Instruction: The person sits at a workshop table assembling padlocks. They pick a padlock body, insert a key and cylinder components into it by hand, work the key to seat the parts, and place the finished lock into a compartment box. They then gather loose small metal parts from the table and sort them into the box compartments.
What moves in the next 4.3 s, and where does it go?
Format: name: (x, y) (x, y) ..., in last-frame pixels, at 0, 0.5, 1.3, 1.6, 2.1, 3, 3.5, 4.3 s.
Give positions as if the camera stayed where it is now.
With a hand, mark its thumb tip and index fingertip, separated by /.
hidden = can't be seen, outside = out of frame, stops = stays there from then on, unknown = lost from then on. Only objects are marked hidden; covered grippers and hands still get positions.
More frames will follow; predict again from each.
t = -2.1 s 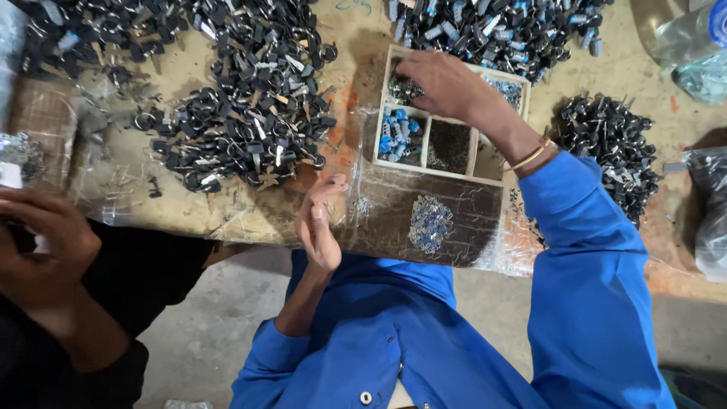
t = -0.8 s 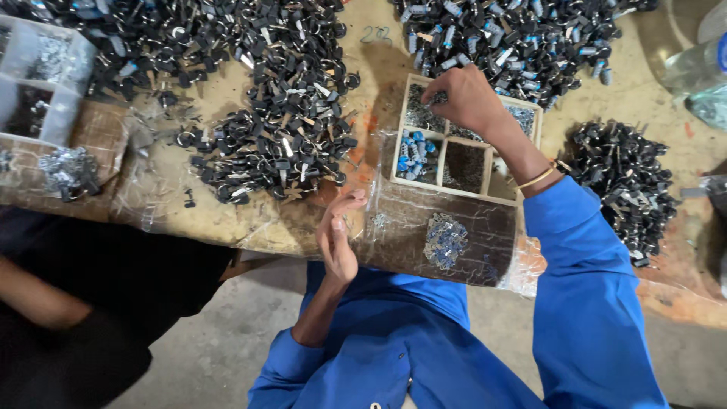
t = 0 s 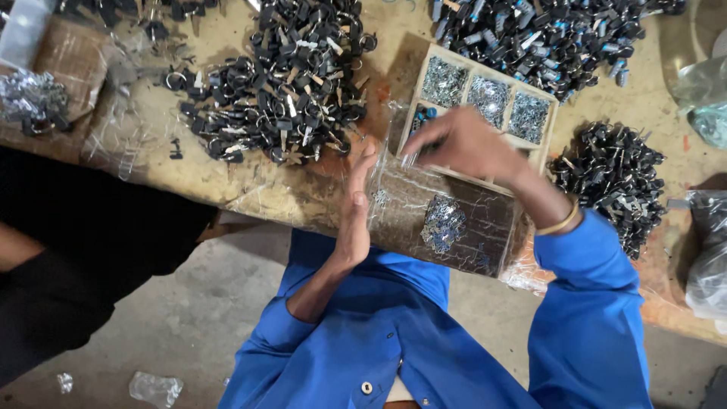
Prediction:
bunch of small silver lock wafers: (409, 160) (380, 214) (389, 218) (389, 218) (389, 218) (389, 218) (389, 218) (391, 205)
pinch of small silver lock wafers: hidden hidden hidden (439, 89) (443, 87) (405, 193) (391, 208) hidden
left hand: (358, 197)/(373, 155) (364, 208)/(381, 162) (363, 221)/(385, 171) (361, 224)/(386, 172) (356, 223)/(381, 174) (360, 205)/(386, 159) (365, 213)/(393, 159) (350, 212)/(383, 160)
right hand: (417, 164)/(406, 152) (391, 230)/(379, 218) (433, 162)/(414, 154) (440, 98)/(430, 74) (450, 92)/(437, 77) (409, 199)/(395, 191) (396, 214)/(384, 204) (366, 266)/(377, 211)

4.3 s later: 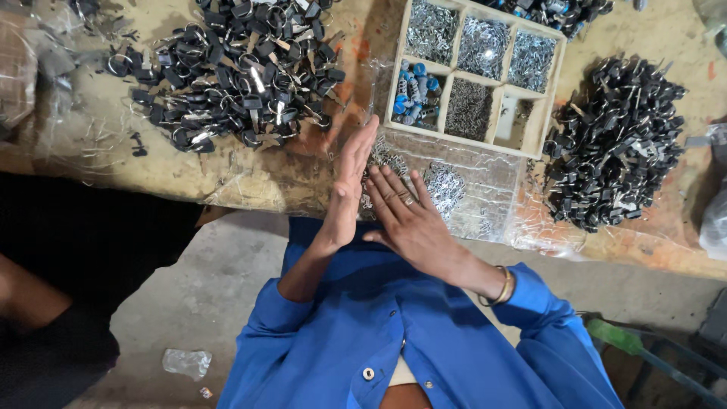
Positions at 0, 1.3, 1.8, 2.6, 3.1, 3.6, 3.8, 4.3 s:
left hand: (337, 188)/(369, 124) (333, 192)/(363, 130) (330, 194)/(360, 130) (307, 184)/(343, 125) (303, 183)/(336, 126) (302, 188)/(333, 131) (304, 192)/(334, 132) (290, 194)/(323, 139)
right hand: (365, 238)/(370, 180) (359, 228)/(373, 167) (375, 186)/(382, 145) (368, 253)/(359, 208) (390, 240)/(383, 221) (481, 184)/(474, 168) (540, 82)/(529, 71) (505, 85)/(493, 49)

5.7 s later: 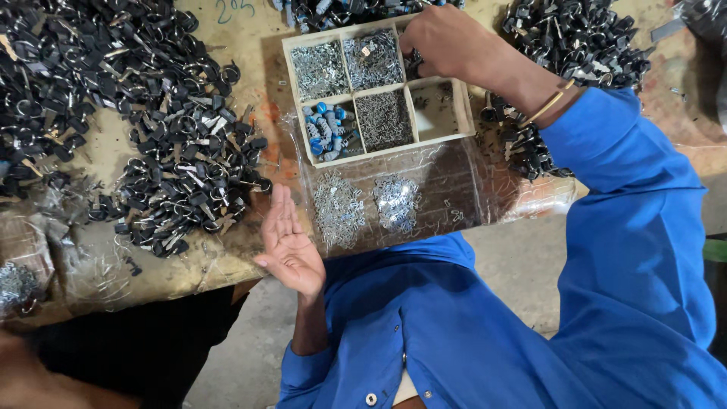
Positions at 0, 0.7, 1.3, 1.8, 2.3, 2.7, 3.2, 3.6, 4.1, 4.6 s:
bunch of bluish silver lock wafers: (413, 59) (423, 44) (461, 108) (460, 206) (452, 208) (452, 208) (447, 204) stops
left hand: (256, 262)/(277, 203) (355, 253)/(380, 193) (405, 219)/(420, 155) (436, 212)/(443, 154) (433, 216)/(441, 158) (435, 219)/(442, 163) (424, 224)/(436, 167) (416, 221)/(428, 167) stops
right hand: (419, 73)/(403, 49) (414, 62)/(402, 45) (457, 117)/(446, 105) (453, 218)/(442, 206) (445, 221)/(435, 204) (471, 210)/(450, 190) (479, 202)/(470, 188) (457, 214)/(451, 202) (433, 240)/(426, 198) (449, 236)/(447, 206)

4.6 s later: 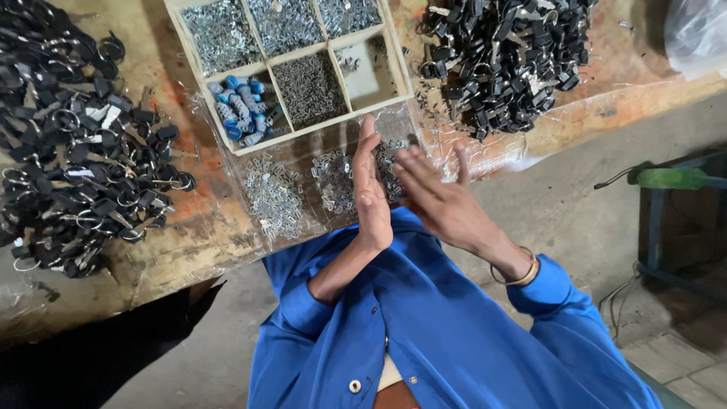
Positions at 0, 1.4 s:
right hand: (406, 202)/(400, 171) (427, 192)/(425, 166)

